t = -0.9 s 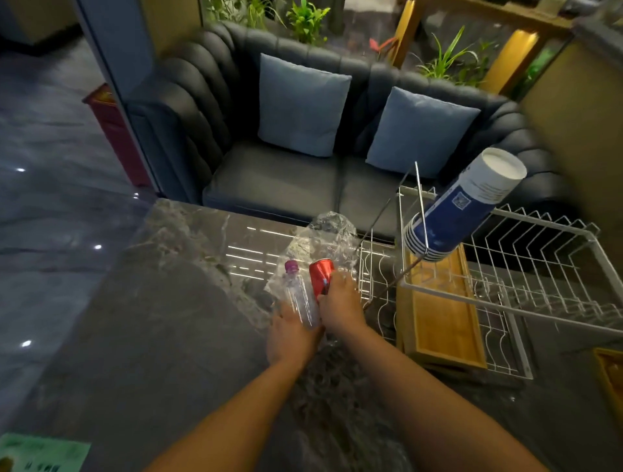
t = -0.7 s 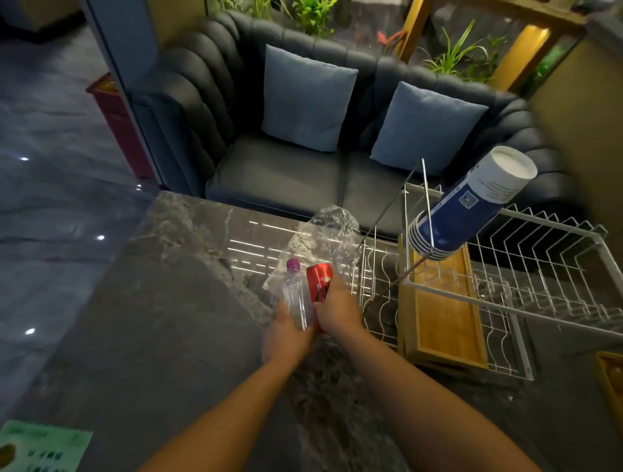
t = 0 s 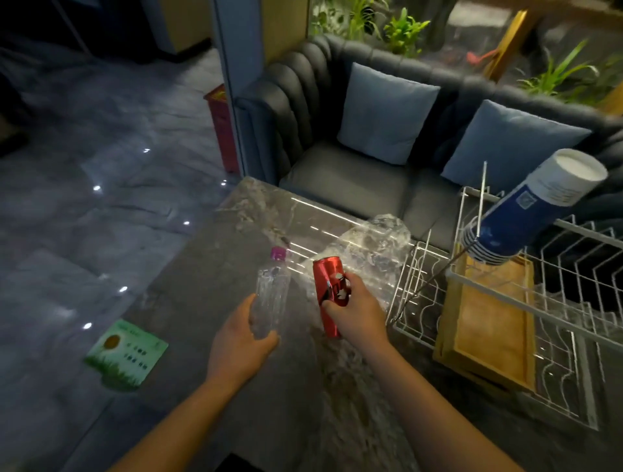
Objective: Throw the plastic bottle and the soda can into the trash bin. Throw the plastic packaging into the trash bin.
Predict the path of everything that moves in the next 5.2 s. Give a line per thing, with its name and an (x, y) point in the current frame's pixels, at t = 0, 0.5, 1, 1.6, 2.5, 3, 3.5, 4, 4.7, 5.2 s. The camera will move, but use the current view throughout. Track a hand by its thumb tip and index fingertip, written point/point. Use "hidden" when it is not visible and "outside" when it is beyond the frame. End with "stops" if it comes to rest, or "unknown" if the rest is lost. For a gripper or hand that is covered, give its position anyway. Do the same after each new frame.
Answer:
clear plastic bottle with pink cap: (271, 295) (143, 326) outside (0, 352) (121, 359) hidden hidden hidden hidden hidden
red soda can: (331, 294) (240, 308) (121, 317) (108, 331) (180, 378) (172, 382) (172, 373) (172, 373) hidden hidden
left hand: (279, 333)/(261, 294) (156, 363)/(127, 325) outside (0, 366)/(4, 360) (115, 376)/(115, 368) (121, 373)/(124, 371) (76, 369)/(80, 364) (2, 398)/(11, 390) (92, 420)/(113, 397) (195, 393)/(208, 371)
right hand: (325, 301)/(338, 277) (214, 322)/(223, 287) (51, 327)/(74, 299) (48, 329)/(77, 310) (144, 370)/(162, 360) (146, 372)/(162, 363) (107, 362)/(122, 353) (15, 392)/(40, 386) (129, 458)/(163, 443) (241, 424)/(264, 413)

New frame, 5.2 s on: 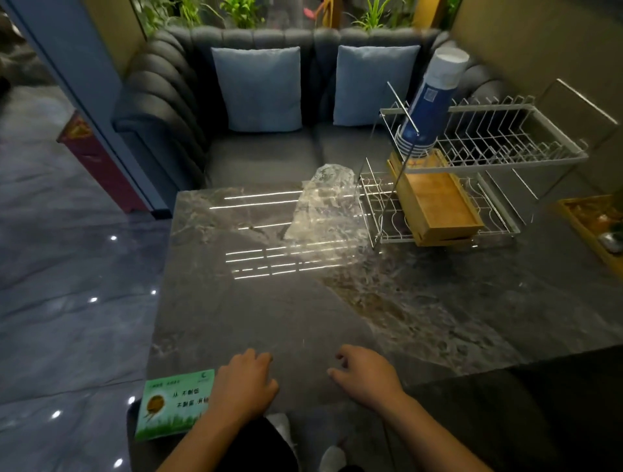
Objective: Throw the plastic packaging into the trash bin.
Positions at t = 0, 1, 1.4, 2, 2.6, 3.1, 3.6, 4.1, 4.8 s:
clear crumpled plastic packaging: (329, 212) (329, 212) (327, 196) (290, 238) (234, 288) (125, 352) (85, 432) (140, 428) (166, 423)
left hand: (273, 375)/(268, 357) (263, 331)/(252, 297) (261, 329)/(252, 295) (248, 304)/(231, 278) (233, 298)/(213, 273) (121, 369)/(86, 350) (79, 449)/(46, 433) (131, 440)/(119, 423) (171, 423)/(149, 417)
right hand: (326, 368)/(334, 354) (311, 216)/(320, 192) (322, 236)/(323, 226) (300, 270)/(288, 264) (240, 292)/(231, 276) (184, 318)/(186, 301) (146, 329)/(156, 296) stops

